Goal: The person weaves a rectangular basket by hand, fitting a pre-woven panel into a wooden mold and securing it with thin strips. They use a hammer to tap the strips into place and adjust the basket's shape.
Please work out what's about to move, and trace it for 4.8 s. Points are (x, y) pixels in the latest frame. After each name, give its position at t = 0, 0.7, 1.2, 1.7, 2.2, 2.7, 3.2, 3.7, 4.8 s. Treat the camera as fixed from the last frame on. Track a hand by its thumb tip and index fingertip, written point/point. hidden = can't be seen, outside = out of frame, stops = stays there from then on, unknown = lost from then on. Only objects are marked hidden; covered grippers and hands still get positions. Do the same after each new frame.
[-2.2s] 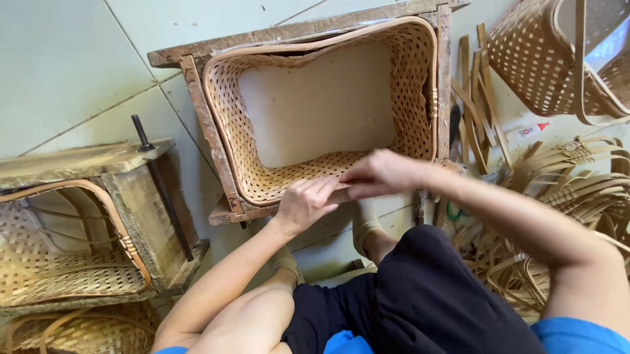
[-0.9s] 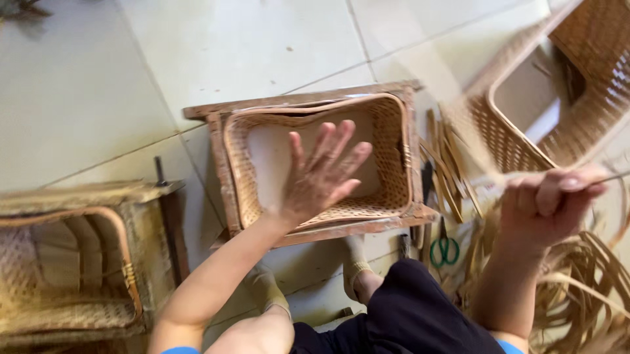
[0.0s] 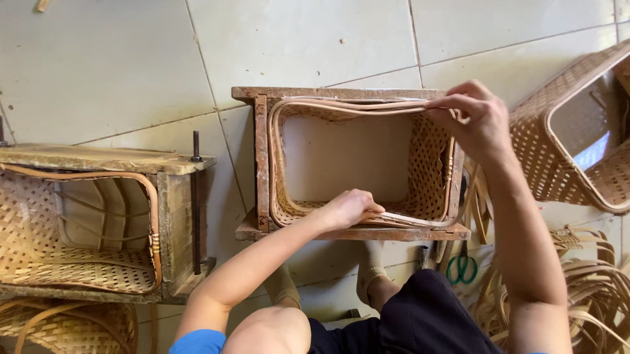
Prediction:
thin bamboo strip hoop: (364, 162) (366, 156) (369, 162) (374, 156) (378, 158) (372, 161) (369, 161) (359, 152) (355, 154)
left hand: (376, 216)/(382, 211) (358, 208)/(362, 204) (391, 195)/(403, 177) (434, 197)/(443, 161) (351, 137)/(360, 119) (346, 152)/(345, 150) (336, 160)/(333, 155) (351, 120)/(356, 118) (350, 118)/(345, 125)
right hand: (431, 111)/(432, 107) (417, 112)/(427, 99) (461, 138)/(462, 126) (467, 129)/(458, 113) (462, 133)/(461, 121) (450, 137)/(446, 126) (440, 141)/(436, 133) (448, 152)/(446, 127) (418, 174)/(419, 156)

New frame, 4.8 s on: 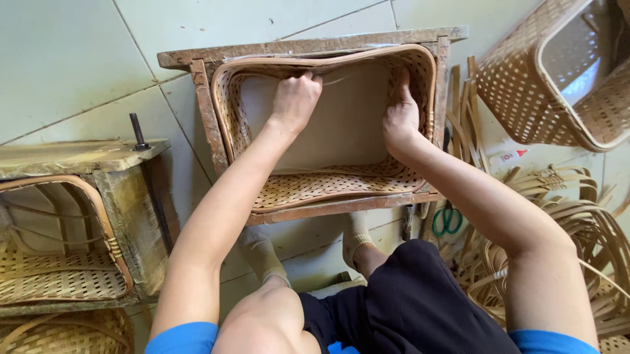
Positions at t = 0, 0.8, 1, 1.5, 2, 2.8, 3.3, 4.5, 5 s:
left hand: (315, 79)/(310, 88) (271, 174)/(266, 166) (276, 169)/(271, 168) (292, 179)/(317, 173) (296, 171)/(318, 157) (284, 132)/(260, 95) (328, 77)/(315, 25) (333, 198)/(335, 184) (337, 203)/(341, 182)
right hand: (396, 133)/(395, 112) (322, 166)/(319, 161) (323, 154)/(319, 146) (339, 172)/(325, 170) (335, 173)/(322, 173) (322, 83)/(319, 88) (320, 83)/(308, 93) (352, 203)/(341, 184) (356, 206)/(348, 183)

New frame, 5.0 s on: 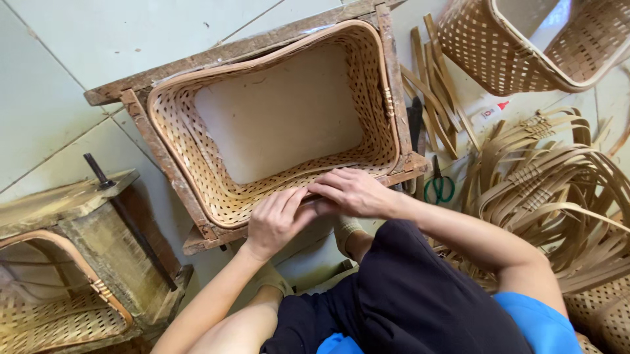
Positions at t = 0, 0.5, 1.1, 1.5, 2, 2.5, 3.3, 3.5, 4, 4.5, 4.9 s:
thin bamboo strip hoop: hidden hidden hidden hidden (582, 233) (495, 152) (322, 130) (310, 130) (291, 112) stops
left hand: (306, 208)/(302, 187) (305, 217)/(307, 185) (307, 215)/(315, 185) (310, 199)/(314, 172) (324, 204)/(324, 175) (346, 200)/(354, 156) (205, 216)/(207, 216) (242, 226)/(237, 216) (253, 225)/(240, 213) (260, 229)/(238, 212) (259, 228)/(240, 214)
right hand: (326, 208)/(311, 186) (332, 208)/(322, 185) (346, 210)/(342, 182) (472, 244)/(486, 240) (480, 248)/(482, 244) (408, 240)/(400, 232) (323, 210)/(291, 200) (315, 212)/(285, 200) (295, 210)/(279, 202) (292, 204)/(281, 196) (292, 205)/(279, 197)

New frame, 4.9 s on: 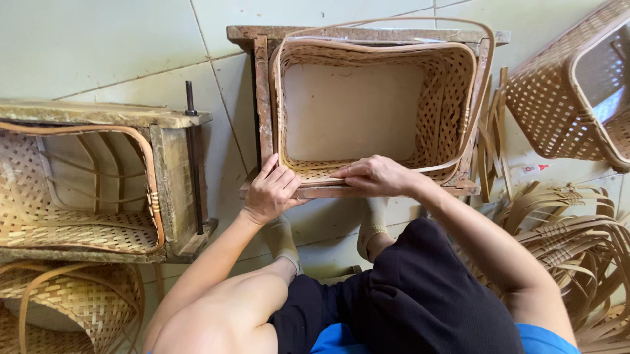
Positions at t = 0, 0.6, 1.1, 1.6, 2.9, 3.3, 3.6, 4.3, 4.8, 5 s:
thin bamboo strip hoop: (379, 101) (369, 103) (373, 98) (359, 97) (367, 80) (386, 60) (387, 76) (408, 105) (385, 98) (381, 99)
left hand: (306, 199)/(296, 179) (307, 194)/(293, 178) (305, 197)/(294, 177) (307, 194)/(293, 176) (305, 201)/(297, 171) (304, 202)/(301, 179) (306, 203)/(302, 176) (308, 198)/(297, 165) (309, 196)/(294, 168) (310, 195)/(293, 171)
right hand: (348, 183)/(335, 175) (396, 165)/(385, 155) (479, 99)/(485, 97) (457, 88)/(468, 87) outside outside (390, 22)/(387, 1) (359, 190)/(337, 174) (343, 191)/(330, 176) (344, 185)/(328, 175)

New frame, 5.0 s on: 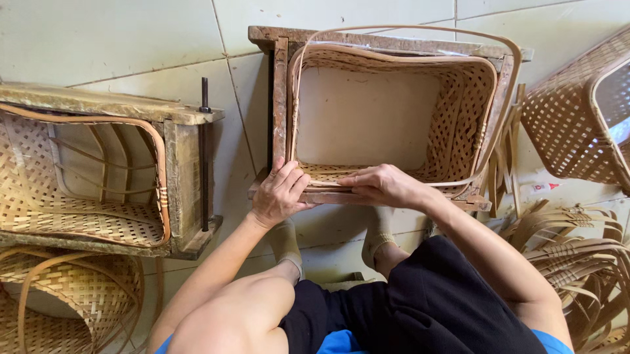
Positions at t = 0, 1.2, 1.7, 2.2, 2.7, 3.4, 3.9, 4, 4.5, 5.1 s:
thin bamboo strip hoop: (402, 108) (396, 105) (399, 103) (395, 108) (398, 105) (391, 107) (387, 94) (382, 92) (378, 100) (380, 109)
right hand: (355, 193)/(340, 180) (356, 189)/(341, 179) (357, 187)/(342, 178) (378, 191)/(366, 177) (375, 184)/(366, 177) (523, 82)/(538, 70) (507, 56)/(506, 64) (503, 54)/(500, 58) (483, 91)/(496, 86) (438, 216)/(443, 181)

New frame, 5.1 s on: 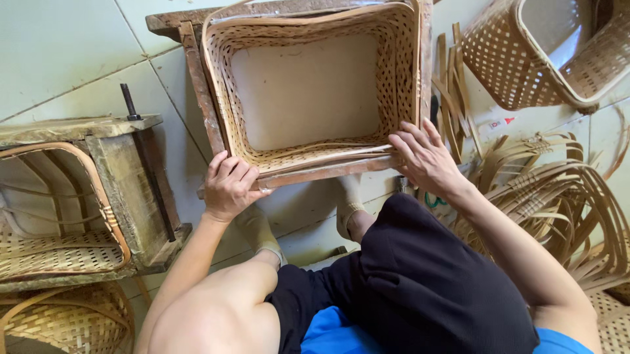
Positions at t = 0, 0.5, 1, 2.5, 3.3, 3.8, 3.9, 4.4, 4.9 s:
thin bamboo strip hoop: (313, 81) (314, 88) (317, 81) (317, 82) (318, 80) (316, 81) (320, 78) (328, 85) (322, 79)
left hand: (268, 190)/(255, 171) (272, 189)/(253, 173) (274, 188)/(253, 174) (218, 96)/(201, 91) (222, 90)/(198, 88) (294, 56)/(303, 16) (301, 51)/(308, 11) (315, 54)/(316, 45) (317, 58)/(314, 50)
right hand: (398, 174)/(393, 138) (396, 168)/(392, 150) (333, 166)/(323, 138) (298, 30)/(289, 26) (297, 51)/(299, 51) (309, 58)/(303, 44) (313, 61)/(305, 45) (249, 107)/(248, 85) (224, 96)/(220, 79)

